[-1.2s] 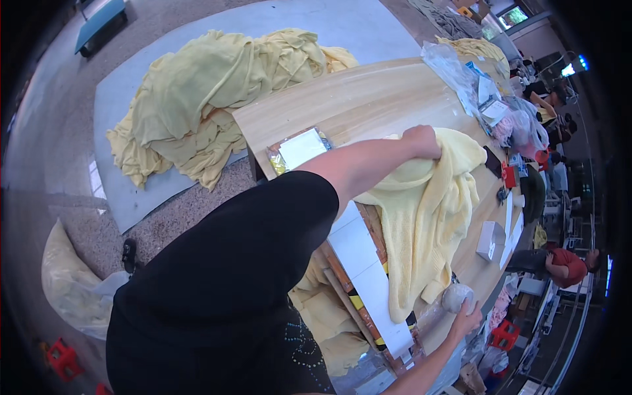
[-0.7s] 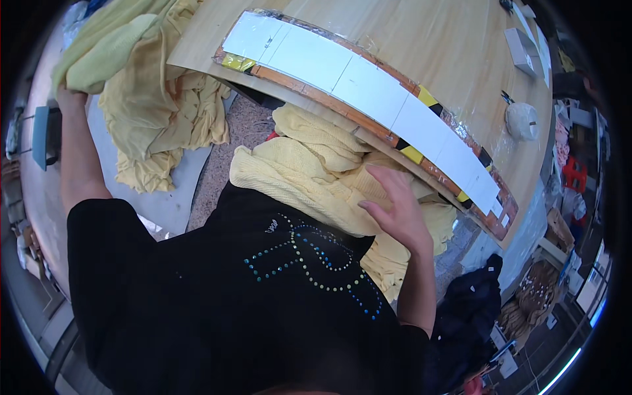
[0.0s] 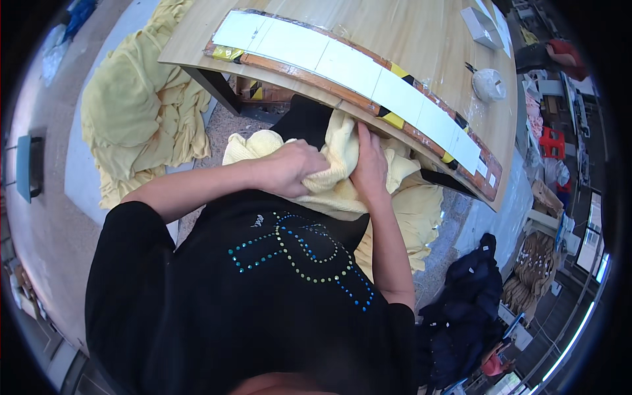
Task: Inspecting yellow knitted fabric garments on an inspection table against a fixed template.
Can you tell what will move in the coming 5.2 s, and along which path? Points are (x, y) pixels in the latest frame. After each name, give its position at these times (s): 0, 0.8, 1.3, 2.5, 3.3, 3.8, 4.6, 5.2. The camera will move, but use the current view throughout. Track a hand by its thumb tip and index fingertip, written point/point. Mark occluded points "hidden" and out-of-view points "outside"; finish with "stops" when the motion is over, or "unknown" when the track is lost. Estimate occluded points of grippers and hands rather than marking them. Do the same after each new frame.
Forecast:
yellow knitted garment: (336, 158) (351, 80) (345, 88) (300, 188) (245, 171) hidden hidden (236, 248)
right hand: (351, 151)/(359, 126) (452, 182)/(451, 155) (342, 219)/(353, 184) (431, 51)/(348, 55) outside (421, 81)/(272, 85) (460, 146)/(444, 119) (556, 210)/(553, 187)

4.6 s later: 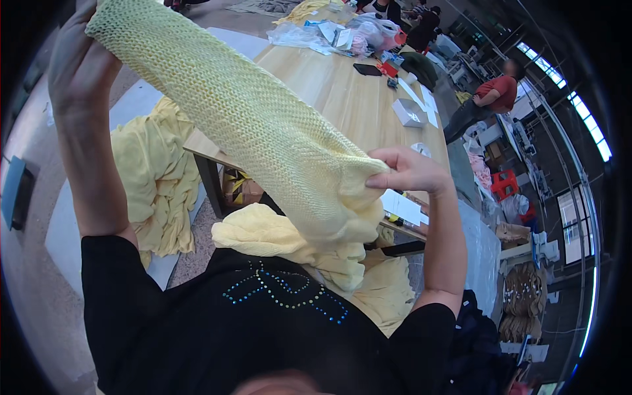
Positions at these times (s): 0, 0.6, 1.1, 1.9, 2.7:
yellow knitted garment: (267, 133) (290, 194) (313, 183) (323, 206) (385, 178)
right hand: (371, 176)/(364, 171) (412, 168)/(413, 165) (356, 202)/(345, 191) (350, 199)/(358, 194) (444, 203)/(445, 191)

